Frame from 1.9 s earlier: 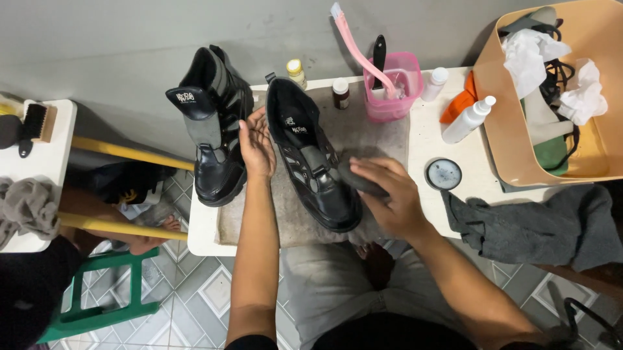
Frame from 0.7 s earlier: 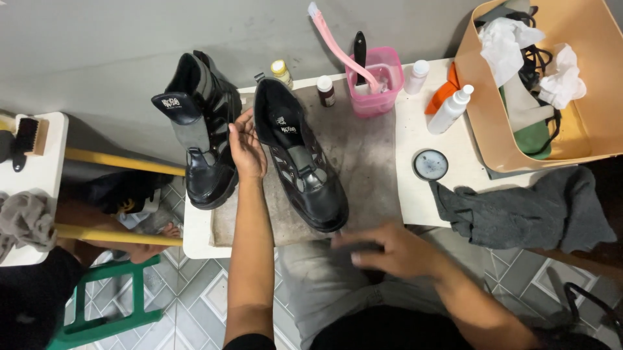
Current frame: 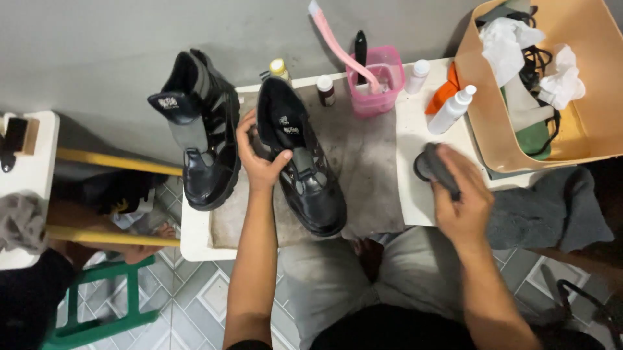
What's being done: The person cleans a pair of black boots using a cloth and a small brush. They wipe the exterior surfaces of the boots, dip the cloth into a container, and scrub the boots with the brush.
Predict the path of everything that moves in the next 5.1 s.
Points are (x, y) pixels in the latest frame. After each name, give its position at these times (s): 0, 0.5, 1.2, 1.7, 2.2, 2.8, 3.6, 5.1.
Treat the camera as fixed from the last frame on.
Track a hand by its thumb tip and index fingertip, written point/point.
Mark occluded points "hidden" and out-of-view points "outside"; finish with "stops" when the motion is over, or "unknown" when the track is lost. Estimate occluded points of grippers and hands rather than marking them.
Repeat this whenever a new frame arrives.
black and grey boot: (300, 162) (286, 163) (278, 164) (283, 159) (280, 167) (290, 158) (296, 153) (293, 164)
round dark grey sponge pad: (441, 170) (434, 171) (434, 173) (443, 168) (321, 118) (309, 173) (272, 221) (294, 111)
left hand: (296, 153)/(258, 120) (249, 160)/(228, 128) (234, 163)/(227, 132) (244, 149)/(248, 132) (240, 157)/(246, 143) (256, 147)/(261, 121) (258, 144)/(260, 118) (267, 148)/(269, 119)
right hand: (434, 177)/(440, 151) (432, 190)/(427, 165) (428, 192)/(424, 166) (440, 177)/(443, 148) (325, 131)/(313, 105) (330, 184)/(304, 169) (288, 244)/(262, 241) (311, 124)/(288, 105)

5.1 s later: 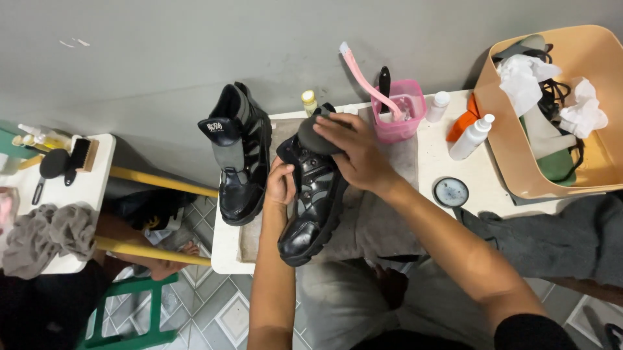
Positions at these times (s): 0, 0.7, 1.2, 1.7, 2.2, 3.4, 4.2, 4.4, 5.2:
round dark grey sponge pad: (320, 134) (309, 182) (331, 176) (321, 198) (330, 210) (331, 263) (316, 229) (294, 278) (311, 212)
right hand: (335, 147)/(315, 128) (326, 189)/(302, 179) (349, 185)/(324, 177) (338, 199)/(312, 195) (355, 211)/(325, 207) (349, 275)/(320, 274) (336, 250)/(309, 238) (308, 298)/(282, 300) (321, 229)/(302, 214)

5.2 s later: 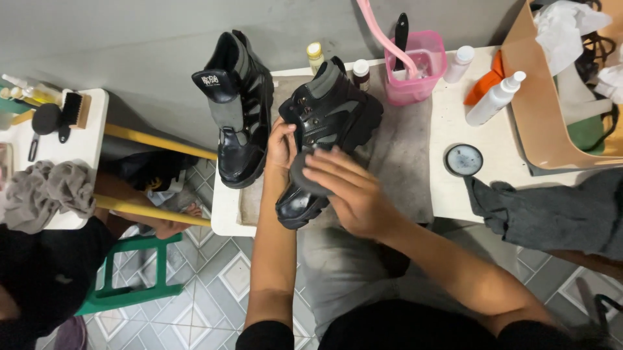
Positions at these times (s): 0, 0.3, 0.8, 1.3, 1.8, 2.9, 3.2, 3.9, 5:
black and grey boot: (324, 138) (325, 138) (323, 138) (321, 138) (317, 143) (316, 146) (322, 147) (345, 162) (341, 161)
round dark grey sponge pad: (313, 171) (321, 163) (366, 155) (476, 156) (472, 165) (512, 162) (510, 165) (466, 168) (476, 165)
left hand: (294, 129)/(298, 108) (294, 131)/(298, 110) (293, 126)/(298, 107) (290, 123)/(294, 109) (286, 125)/(292, 107) (285, 113)/(291, 109) (287, 114)/(284, 103) (299, 142)/(296, 120) (324, 133)/(310, 119)
right hand: (323, 189)/(304, 173) (340, 176)/(318, 163) (369, 166)/(358, 144) (480, 175)/(473, 152) (466, 181)/(455, 163) (536, 169)/(533, 147) (508, 175)/(516, 150) (461, 176)/(456, 160) (470, 168)/(473, 149)

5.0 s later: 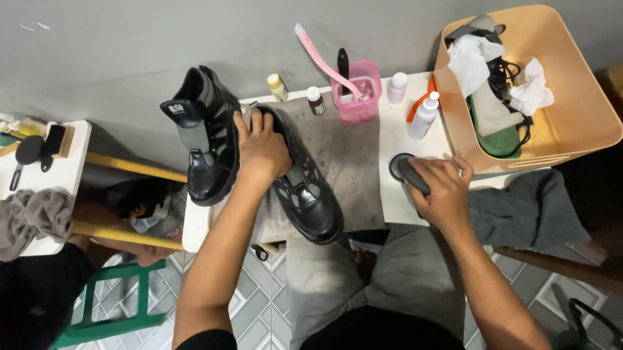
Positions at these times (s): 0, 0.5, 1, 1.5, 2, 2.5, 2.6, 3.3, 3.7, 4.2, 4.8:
black and grey boot: (300, 178) (295, 180) (293, 177) (288, 180) (286, 178) (280, 173) (281, 176) (289, 178) stops
round dark grey sponge pad: (413, 175) (417, 176) (421, 180) (415, 187) (289, 187) (287, 219) (286, 199) (299, 207) (302, 206) stops
left hand: (281, 153)/(270, 141) (278, 145)/(274, 140) (266, 163)/(266, 159) (267, 154)/(268, 151) (264, 153)/(271, 142) (248, 145)/(268, 140) (251, 150)/(269, 143) (263, 167)/(278, 150) (259, 170)/(269, 154) (255, 170)/(267, 161) (270, 174)/(278, 160)
right hand: (408, 178)/(408, 161) (408, 178)/(410, 163) (411, 179)/(416, 165) (405, 191)/(408, 174) (294, 201)/(273, 183) (289, 232)/(272, 218) (297, 221)/(274, 201) (302, 213)/(284, 209) (309, 219)/(291, 213) (317, 217)/(294, 209) (314, 216)/(293, 209)

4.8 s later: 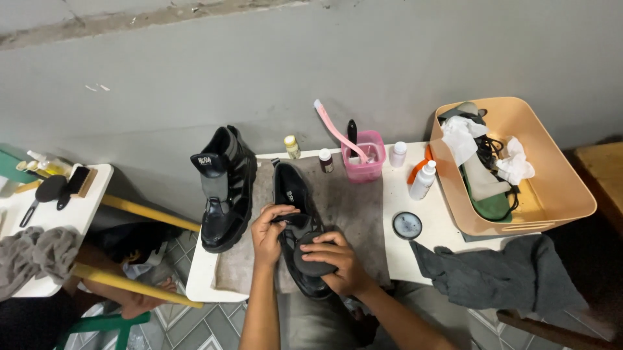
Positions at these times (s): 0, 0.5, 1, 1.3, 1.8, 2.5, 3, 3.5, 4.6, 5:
round dark grey sponge pad: (313, 254) (315, 255) (314, 254) (318, 241) (289, 224) (370, 235) (340, 280) (418, 227) (415, 235) (419, 236)
left hand: (284, 223)/(292, 210) (284, 224)/(293, 212) (285, 214)/(297, 208) (293, 202)/(298, 202) (304, 192)/(307, 197) (311, 277)/(319, 258) (330, 308)/(323, 284) (308, 277)/(305, 262) (314, 205)/(302, 195) (306, 193)/(298, 194)
right hand: (323, 267)/(304, 258) (323, 267)/(305, 258) (322, 265)/(304, 256) (322, 250)/(309, 239) (295, 232)/(274, 226) (362, 240)/(360, 222) (342, 279)/(323, 273) (420, 231)/(411, 214) (413, 238)/(407, 225) (414, 235)/(409, 222)

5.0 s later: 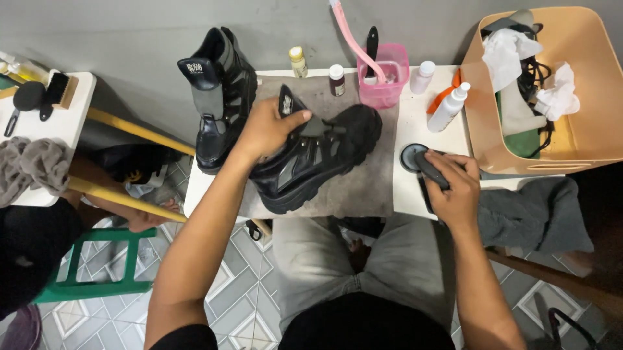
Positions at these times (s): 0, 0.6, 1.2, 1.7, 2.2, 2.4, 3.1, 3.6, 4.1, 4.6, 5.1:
black and grey boot: (316, 156) (317, 160) (331, 160) (335, 157) stops
round dark grey sponge pad: (433, 170) (436, 169) (389, 163) (353, 185) (367, 175) (329, 213) (328, 190) (315, 198) (341, 173) (348, 164) (319, 199)
left hand: (314, 114)/(304, 115) (317, 126)/(306, 139) (297, 116)/(297, 135) (307, 118)/(306, 136) (312, 113)/(308, 133) (315, 114)/(308, 131) (319, 117)/(314, 132) (314, 117)/(312, 131) (314, 120)/(311, 134) (308, 121)/(306, 136) (318, 120)/(314, 136)
right hand: (428, 170)/(425, 155) (427, 169)/(430, 155) (378, 170)/(376, 157) (355, 198)/(336, 188) (356, 196)/(342, 180) (331, 236)/(311, 217) (336, 202)/(316, 192) (329, 204)/(301, 200) (343, 182)/(329, 174) (353, 176)/(333, 176) (334, 206)/(311, 205)

